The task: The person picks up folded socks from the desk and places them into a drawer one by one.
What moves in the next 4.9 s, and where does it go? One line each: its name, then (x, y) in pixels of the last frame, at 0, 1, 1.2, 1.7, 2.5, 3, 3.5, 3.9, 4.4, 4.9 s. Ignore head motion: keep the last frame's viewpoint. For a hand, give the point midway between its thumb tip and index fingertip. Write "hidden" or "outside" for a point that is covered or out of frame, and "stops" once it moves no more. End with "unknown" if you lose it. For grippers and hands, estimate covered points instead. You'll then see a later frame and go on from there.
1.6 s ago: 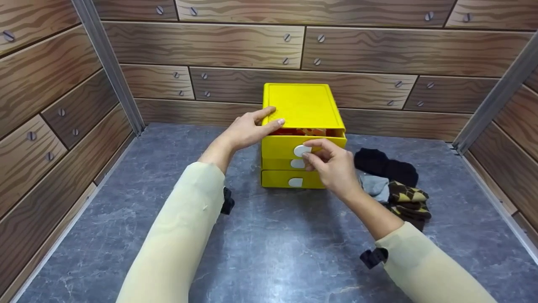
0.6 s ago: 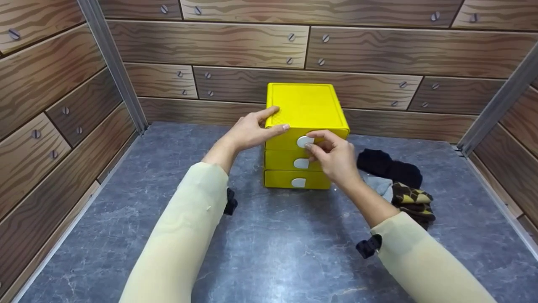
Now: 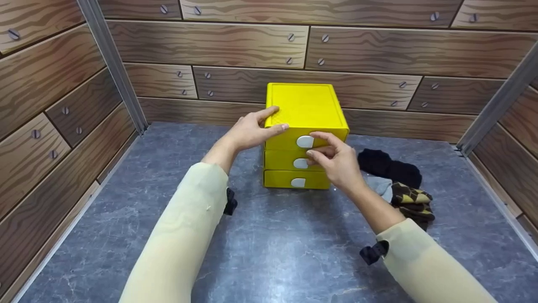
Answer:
yellow drawer with white handle: (301, 162) (301, 162) (301, 162) (301, 162) (303, 176) (304, 185) (305, 196) (305, 204) (306, 211) (306, 211)
right hand: (315, 148) (314, 167) (312, 167) (311, 166) (313, 180) (314, 191) (315, 201) (315, 211) (316, 216) (352, 209)

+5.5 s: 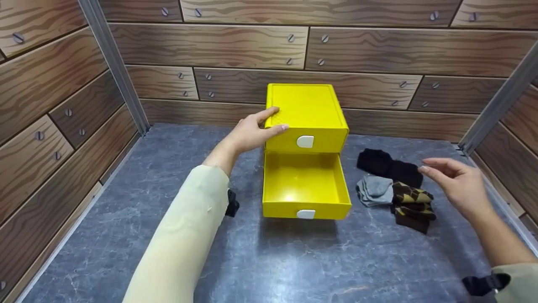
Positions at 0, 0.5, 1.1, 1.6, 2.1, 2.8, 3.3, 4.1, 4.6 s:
brown and yellow argyle socks: (414, 205) (414, 205) (414, 207) (413, 208) (415, 203) (412, 185) (391, 177) (330, 167) (302, 174)
right hand: (425, 169) (420, 185) (421, 196) (420, 198) (426, 192) (423, 180) (404, 173) (342, 163) (312, 168)

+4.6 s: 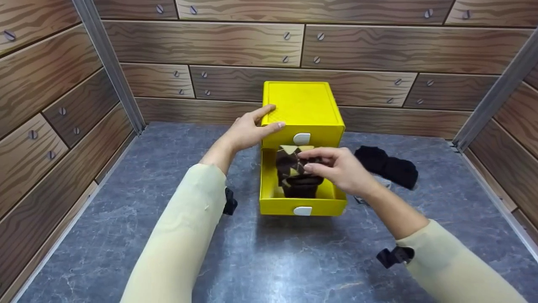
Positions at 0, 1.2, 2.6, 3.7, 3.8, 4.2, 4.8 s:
brown and yellow argyle socks: (298, 171) (280, 184) stops
right hand: (309, 165) (291, 186) (300, 183) (388, 152) (393, 154) (397, 163) (391, 175)

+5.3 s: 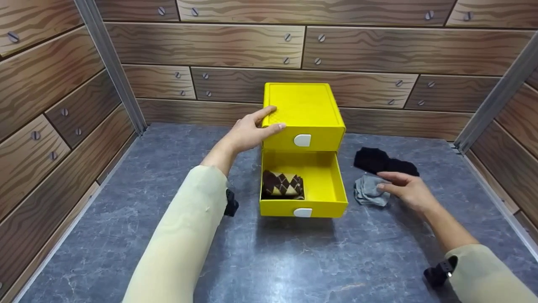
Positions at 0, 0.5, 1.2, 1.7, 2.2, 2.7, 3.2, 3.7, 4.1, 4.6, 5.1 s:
gray folded socks: (372, 190) (371, 190) (371, 192) (371, 191) (370, 191) (368, 188) (369, 178) (366, 172) (358, 166) (340, 164) (327, 175)
right hand: (383, 183) (377, 189) (376, 192) (376, 191) (376, 192) (377, 187) (381, 179) (375, 175) (368, 168) (351, 167) (334, 178)

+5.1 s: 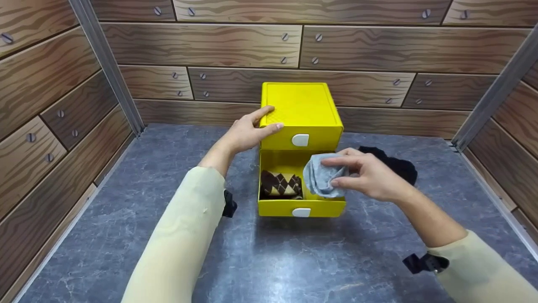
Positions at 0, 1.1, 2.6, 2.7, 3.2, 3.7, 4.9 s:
gray folded socks: (325, 175) (317, 183) stops
right hand: (332, 177) (322, 192) (330, 183) (333, 181) (334, 197) (318, 220) (309, 213)

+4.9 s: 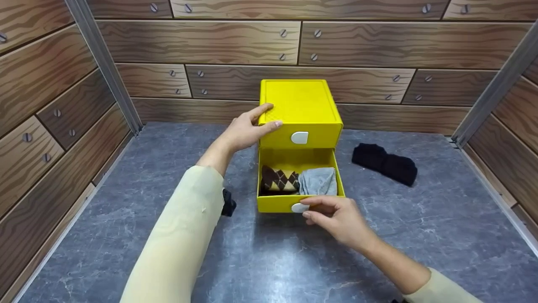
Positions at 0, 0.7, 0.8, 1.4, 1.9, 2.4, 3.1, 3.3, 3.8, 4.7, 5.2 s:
yellow drawer with white handle: (301, 205) (300, 190) (299, 187) (298, 176) (297, 166) (297, 161) stops
right hand: (309, 211) (308, 195) (307, 192) (306, 180) (304, 170) (303, 165) (305, 165) (312, 170) (333, 178) (309, 181) (304, 184)

